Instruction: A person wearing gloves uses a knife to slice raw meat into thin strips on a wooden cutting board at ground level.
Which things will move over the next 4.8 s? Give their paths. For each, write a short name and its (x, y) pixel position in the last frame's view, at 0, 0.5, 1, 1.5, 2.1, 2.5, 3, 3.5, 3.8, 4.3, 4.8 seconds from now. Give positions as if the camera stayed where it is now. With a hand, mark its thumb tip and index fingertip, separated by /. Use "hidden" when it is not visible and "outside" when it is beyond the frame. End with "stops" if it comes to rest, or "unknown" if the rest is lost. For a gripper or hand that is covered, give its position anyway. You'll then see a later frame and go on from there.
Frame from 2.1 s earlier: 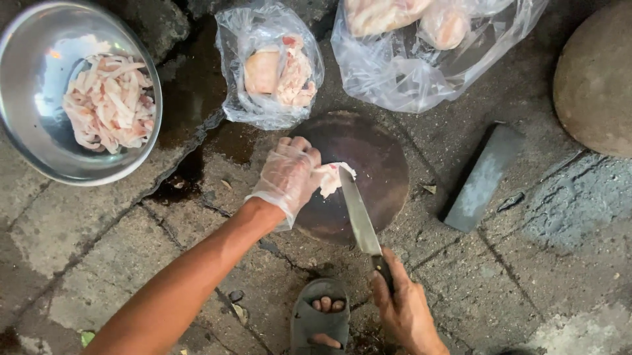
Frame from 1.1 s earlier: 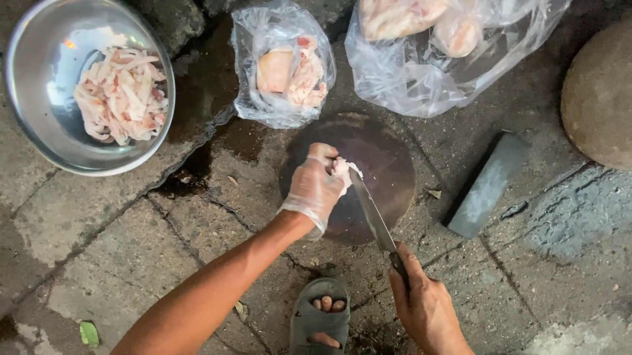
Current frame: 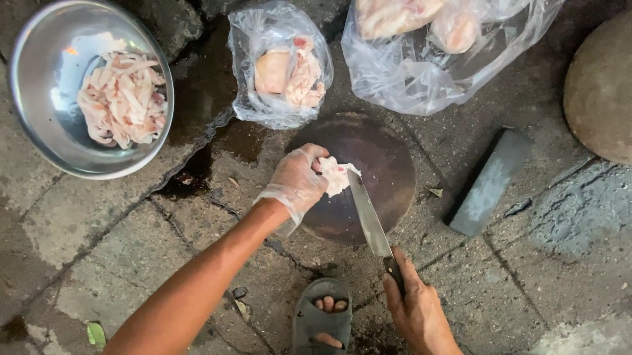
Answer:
kitchen knife with black handle: (373, 230) (376, 232) (399, 224) (412, 221) (390, 228) (384, 233) (383, 232) (383, 229) (380, 229) (385, 235) (382, 237)
piece of pale fatty raw meat: (337, 176) (339, 175) (350, 176) (348, 187) (350, 184) (353, 193) (342, 180) (340, 179) (339, 183) (347, 186) (343, 180)
left hand: (323, 178)/(328, 157) (325, 162)/(328, 157) (328, 172)/(351, 152) (344, 173)/(351, 183) (341, 192)/(342, 183) (346, 181)/(349, 175) (302, 162)/(313, 152) (332, 203)/(337, 193) (334, 208)/(325, 199) (330, 184)/(338, 164) (320, 168)/(323, 167)
right hand: (386, 279)/(397, 245) (391, 278)/(397, 246) (401, 282)/(404, 254) (410, 277)/(417, 247) (399, 280)/(402, 250) (398, 281)/(404, 247) (395, 280)/(402, 252) (401, 277)/(408, 245) (399, 281)/(407, 245) (400, 286)/(408, 251) (395, 283)/(397, 257)

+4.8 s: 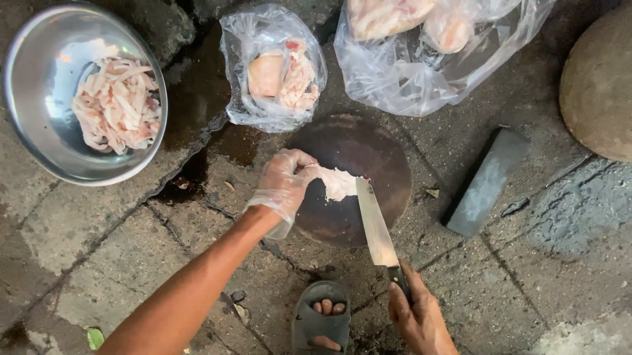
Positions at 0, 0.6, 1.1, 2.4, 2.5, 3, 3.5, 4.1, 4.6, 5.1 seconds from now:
kitchen knife with black handle: (378, 239) (419, 231) (386, 226) (356, 225) (356, 225) (359, 218) (356, 187) (359, 215) (386, 250) (358, 221)
piece of pale fatty raw meat: (338, 182) (350, 191) (354, 183) (351, 181) (350, 182) (351, 179) (349, 180) stops
small bunch of thin raw meat strips: hidden hidden hidden hidden hidden hidden hidden (362, 200) (381, 194) (374, 189)
left hand: (315, 171)/(317, 169) (353, 166)/(354, 167) (347, 189)/(355, 173) (349, 198)/(349, 165) (348, 199)/(348, 166) (353, 197)/(347, 163) (349, 195)/(348, 171) (348, 190)/(347, 167) (346, 190)/(350, 167) (341, 188)/(346, 176)
right hand: (392, 285)/(394, 258) (414, 284)/(419, 254) (383, 285)/(401, 248) (351, 284)/(363, 250) (351, 283)/(363, 249) (357, 279)/(366, 243) (359, 246)/(367, 211) (367, 280)/(371, 242) (387, 311)/(401, 278) (358, 286)/(370, 250)

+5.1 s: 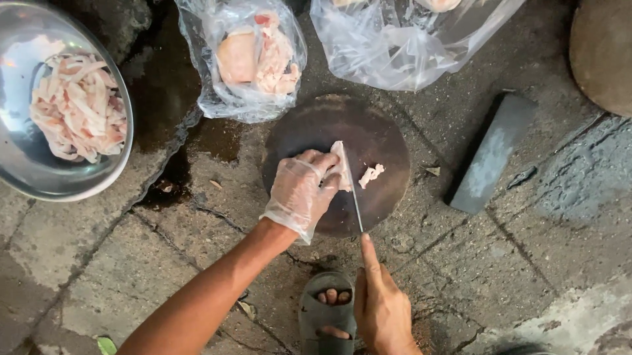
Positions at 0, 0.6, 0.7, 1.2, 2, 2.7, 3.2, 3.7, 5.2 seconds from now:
kitchen knife with black handle: (357, 209) (353, 206) (352, 203) (340, 153) (359, 195) (383, 227) (389, 227) (380, 227) (367, 235)
piece of pale fatty raw meat: (340, 167) (341, 166) (341, 167) (336, 160) (322, 174) (324, 175) (325, 175) (335, 167) (355, 161)
small bunch of thin raw meat strips: (371, 175) (371, 175) (371, 175) (371, 175) (365, 174) (380, 162) hidden hidden hidden
left hand: (334, 176)/(339, 163) (335, 181)/(336, 162) (338, 181)/(335, 165) (335, 177)/(335, 166) (313, 189)/(314, 182) (372, 161)/(372, 160) (50, 124)/(41, 105) (322, 185)/(331, 164) (345, 150)/(350, 144)
right hand: (362, 276)/(371, 239) (358, 269)/(365, 232) (358, 267)/(364, 229) (346, 222)/(350, 182) (373, 255)/(376, 221) (400, 285)/(407, 253) (394, 282)/(401, 255) (384, 286)/(390, 260) (379, 290)/(383, 260)

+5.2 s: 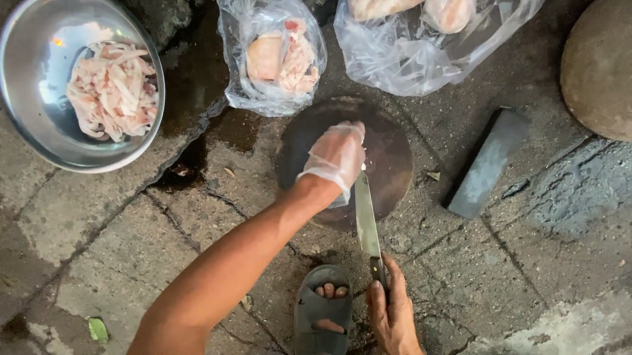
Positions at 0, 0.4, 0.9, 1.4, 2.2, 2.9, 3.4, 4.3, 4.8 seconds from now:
kitchen knife with black handle: (367, 230) (366, 226) (383, 225) (379, 218) (375, 217) (368, 205) (367, 200) (361, 182) (386, 243)
piece of pale fatty raw meat: (361, 161) (350, 161) (349, 154) (351, 158) (349, 156) (349, 153) (349, 153) (345, 159) (343, 155)
thin raw meat strip: hidden hidden hidden hidden hidden hidden hidden (359, 163) (380, 190)
left hand: (353, 148)/(358, 142) (344, 129)/(346, 132) (355, 165)/(339, 159) (344, 163)/(347, 161) (352, 171)/(342, 144) (347, 172)/(347, 154) (350, 168)/(348, 150) (345, 165)/(346, 152) (370, 200)/(378, 175)
right hand: (376, 282)/(381, 255) (375, 283)/(379, 256) (383, 286)/(388, 259) (385, 280)/(397, 248) (389, 286)/(396, 249) (379, 269)/(385, 232) (381, 263)/(386, 228) (379, 245)/(378, 208) (412, 310)/(400, 274)

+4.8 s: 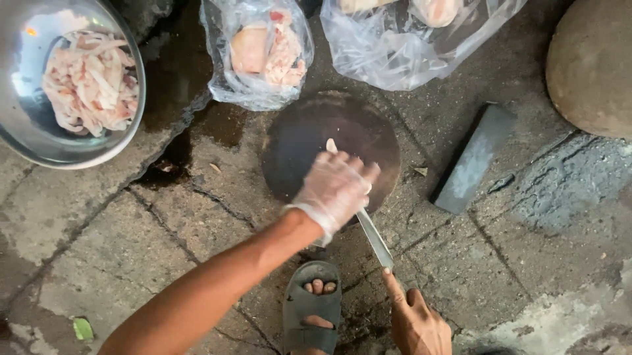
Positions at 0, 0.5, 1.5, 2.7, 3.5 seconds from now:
kitchen knife with black handle: (375, 240) (378, 235) (352, 226) (356, 202) (341, 194)
left hand: (358, 197)/(365, 171) (80, 73)/(78, 48) (321, 154)/(329, 163) (325, 165)/(325, 160) (327, 165)/(329, 154)
right hand: (401, 306)/(389, 270) (392, 294)/(394, 264) (361, 274)/(359, 250) (363, 266)/(372, 231) (350, 256)/(356, 219)

